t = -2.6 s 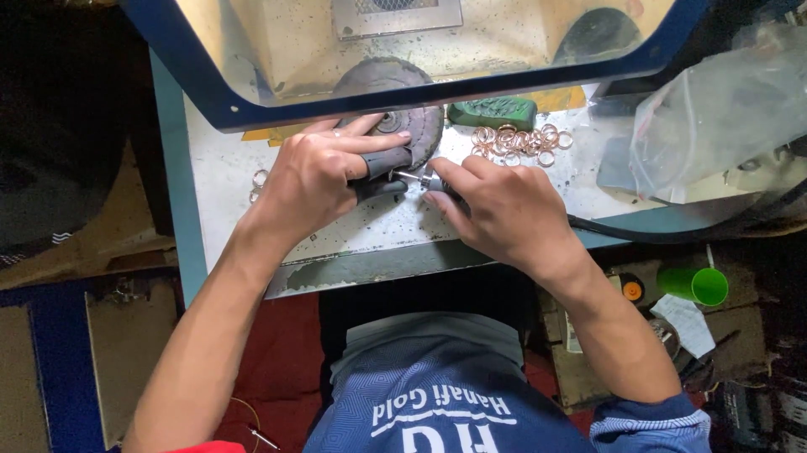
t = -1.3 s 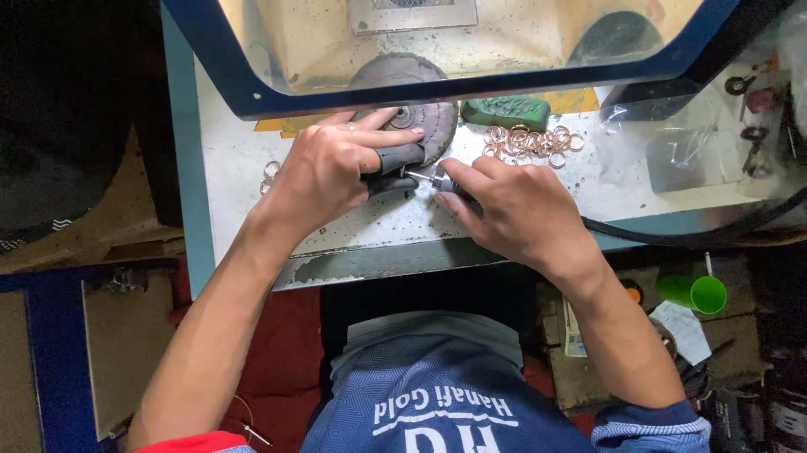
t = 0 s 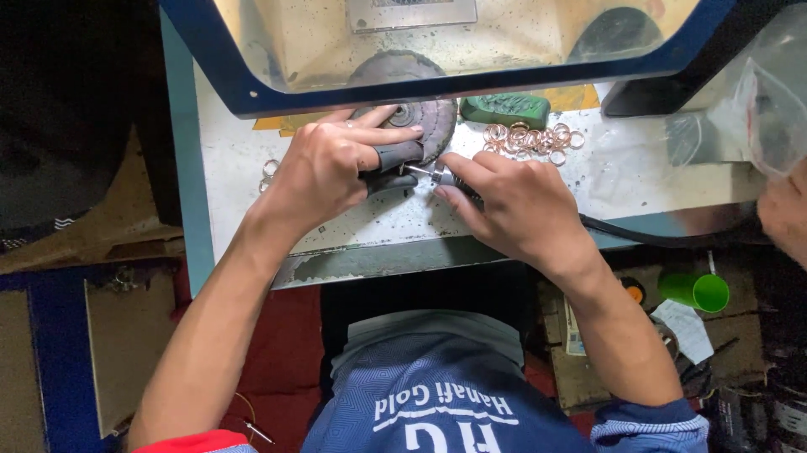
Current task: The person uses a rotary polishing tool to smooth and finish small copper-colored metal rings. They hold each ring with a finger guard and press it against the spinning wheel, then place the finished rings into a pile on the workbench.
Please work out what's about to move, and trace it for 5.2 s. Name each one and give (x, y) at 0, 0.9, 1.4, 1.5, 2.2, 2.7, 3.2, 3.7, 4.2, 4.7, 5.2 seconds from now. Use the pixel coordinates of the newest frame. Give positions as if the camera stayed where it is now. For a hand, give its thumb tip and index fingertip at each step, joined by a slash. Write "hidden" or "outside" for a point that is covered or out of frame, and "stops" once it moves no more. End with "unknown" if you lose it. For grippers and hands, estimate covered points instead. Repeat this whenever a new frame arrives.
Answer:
rotary polishing handpiece: (454, 182) (453, 184) (496, 205) (497, 204) (489, 206) (491, 217) (601, 175) (564, 170) (516, 204) (440, 199) (399, 162)
copper-colored ring: (401, 170) (401, 169) (403, 170) (396, 173) (315, 185) hidden hidden hidden hidden hidden hidden
left hand: (400, 182)/(406, 166) (403, 185)/(406, 169) (404, 185)/(407, 167) (400, 190)/(399, 172) (305, 187)/(299, 202) (297, 234)/(258, 172) (359, 264)/(337, 244) (367, 267)/(348, 237) (365, 269)/(350, 243) (385, 210)/(394, 204) (391, 192)/(380, 188)
right hand: (446, 190)/(446, 164) (445, 195)/(445, 164) (475, 213)/(485, 174) (475, 213)/(488, 174) (474, 213)/(484, 176) (481, 226)/(487, 177) (578, 169)/(604, 138) (559, 172)/(567, 145) (503, 194)/(514, 183) (436, 199)/(436, 184) (411, 174)/(403, 159)

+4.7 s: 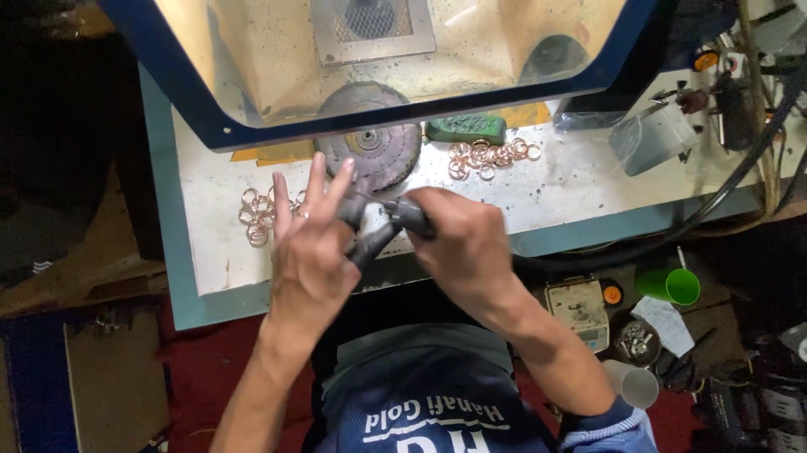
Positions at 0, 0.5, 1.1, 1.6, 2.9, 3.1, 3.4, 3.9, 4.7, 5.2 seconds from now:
rotary polishing handpiece: (411, 216) (370, 184) (385, 209) (502, 183) (441, 212) (429, 206) stops
left hand: (361, 230)/(368, 224) (366, 213)/(355, 210) (366, 213)/(366, 192) (360, 208)/(369, 194) (359, 194)/(365, 194) (357, 192)/(364, 192) (362, 192)/(367, 191) (359, 191)/(369, 192) (371, 197)/(374, 190) (370, 196)/(371, 191)
right hand: (408, 217)/(407, 203) (383, 195)/(374, 182) (387, 221)/(378, 189) (467, 208)/(478, 176) (435, 226)/(437, 193) (428, 219)/(427, 191) (423, 218)/(422, 189) stops

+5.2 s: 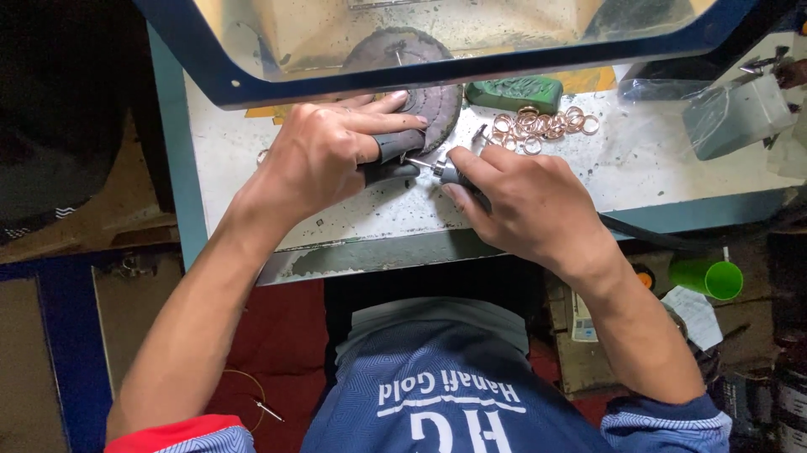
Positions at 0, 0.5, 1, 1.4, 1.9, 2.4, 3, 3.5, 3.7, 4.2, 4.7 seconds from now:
rotary polishing handpiece: (456, 176) (455, 171) (456, 169) (455, 171) (455, 168) (486, 174) (505, 206) (506, 212) stops
copper-colored ring: (403, 159) (402, 158) (403, 158) (401, 158) (402, 157) (402, 156) (361, 181) (322, 202) (315, 199) (310, 182) hidden
left hand: (396, 162)/(398, 157) (398, 159)/(402, 156) (399, 158)/(405, 153) (401, 159)/(405, 152) (395, 158)/(402, 150) (387, 148)/(401, 152) (371, 184)/(359, 173) (337, 200)/(324, 197) (335, 200)/(317, 182) (326, 196)/(301, 205) (324, 204)/(273, 226)
right hand: (454, 191)/(454, 160) (453, 190)/(455, 157) (456, 185)/(453, 154) (457, 186)/(450, 157) (455, 183)/(449, 154) (469, 189)/(473, 156) (474, 219)/(490, 193) (476, 225)/(496, 197) stops

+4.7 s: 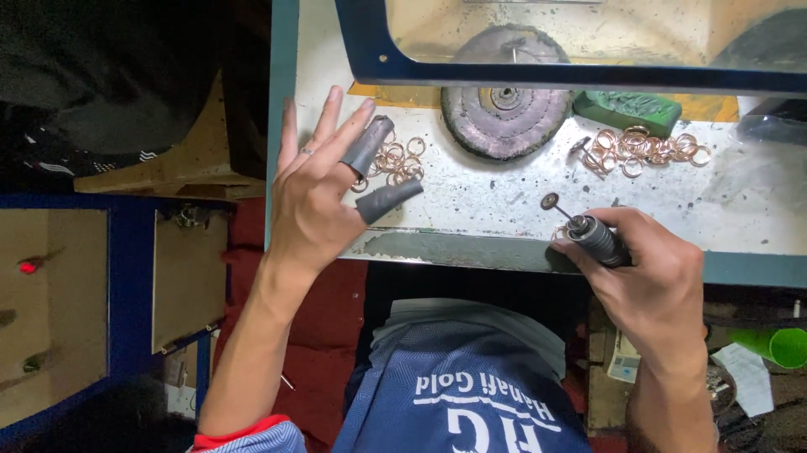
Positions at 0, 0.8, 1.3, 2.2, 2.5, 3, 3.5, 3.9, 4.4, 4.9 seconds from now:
pile of copper-colored rings: (391, 162) (391, 162) (349, 152) (345, 144) (344, 138) (345, 134) (351, 106) (348, 104) (337, 81) (332, 48)
left hand: (418, 195)/(360, 207) (404, 178)/(362, 99) (394, 173)/(295, 67) (372, 162)/(333, 199) (380, 146)/(334, 184) (348, 178)/(347, 205) (355, 127)/(346, 166) (361, 165)/(356, 181) (352, 111)/(320, 112) (330, 82)/(314, 76)

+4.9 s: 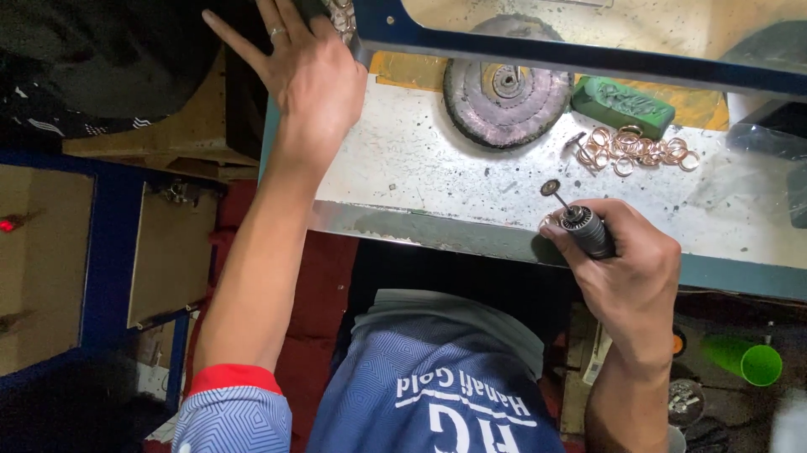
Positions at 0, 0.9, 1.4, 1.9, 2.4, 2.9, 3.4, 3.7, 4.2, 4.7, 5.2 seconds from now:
rotary polishing handpiece: (588, 230) (588, 229) (587, 229) (590, 228) (591, 230) (591, 230) (593, 232) (596, 236) (582, 182) (586, 140) (566, 147)
copper-colored ring: (550, 223) (549, 222) (549, 223) (549, 224) (551, 225) (551, 226) (551, 226) (559, 223) (546, 177) (549, 138) (532, 154)
pile of copper-colored rings: (340, 18) (343, 6) hidden hidden hidden hidden hidden hidden outside stops
left hand: (335, 56)/(319, 48) (338, 42)/outside (336, 50)/outside (387, 6)/outside (370, 27)/outside (378, 17)/outside (348, 75)/(319, 53) (368, 120)/(358, 141) (477, 177)/(480, 200) (530, 180)/(468, 67) (515, 176)/(526, 143)
right hand: (547, 227)/(567, 217) (551, 227)/(565, 214) (548, 228)/(569, 216) (549, 228)/(571, 214) (549, 229)/(571, 217) (548, 231)/(572, 215) (553, 228)/(571, 213) (557, 227)/(585, 215) (546, 182)/(572, 163) (547, 141)/(571, 134) (535, 158)/(551, 132)

